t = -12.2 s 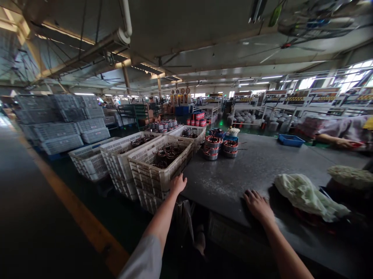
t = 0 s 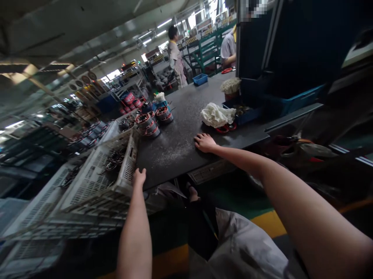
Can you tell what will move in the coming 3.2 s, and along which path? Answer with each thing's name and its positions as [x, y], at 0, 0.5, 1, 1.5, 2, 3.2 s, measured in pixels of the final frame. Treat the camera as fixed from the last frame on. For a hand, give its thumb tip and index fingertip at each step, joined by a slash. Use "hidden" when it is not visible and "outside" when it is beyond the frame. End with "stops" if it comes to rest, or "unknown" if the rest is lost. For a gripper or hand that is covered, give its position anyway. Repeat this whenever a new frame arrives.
left hand: [143, 169]/[137, 168] [143, 170]/[137, 169] [141, 172]/[135, 172] [135, 171]/[136, 178] [137, 173]/[137, 180] [139, 177]/[139, 183]
right hand: [194, 143]/[194, 139] [188, 139]/[190, 135] [187, 142]/[189, 137] [187, 142]/[189, 137] [188, 142]/[188, 137] [191, 143]/[192, 141]

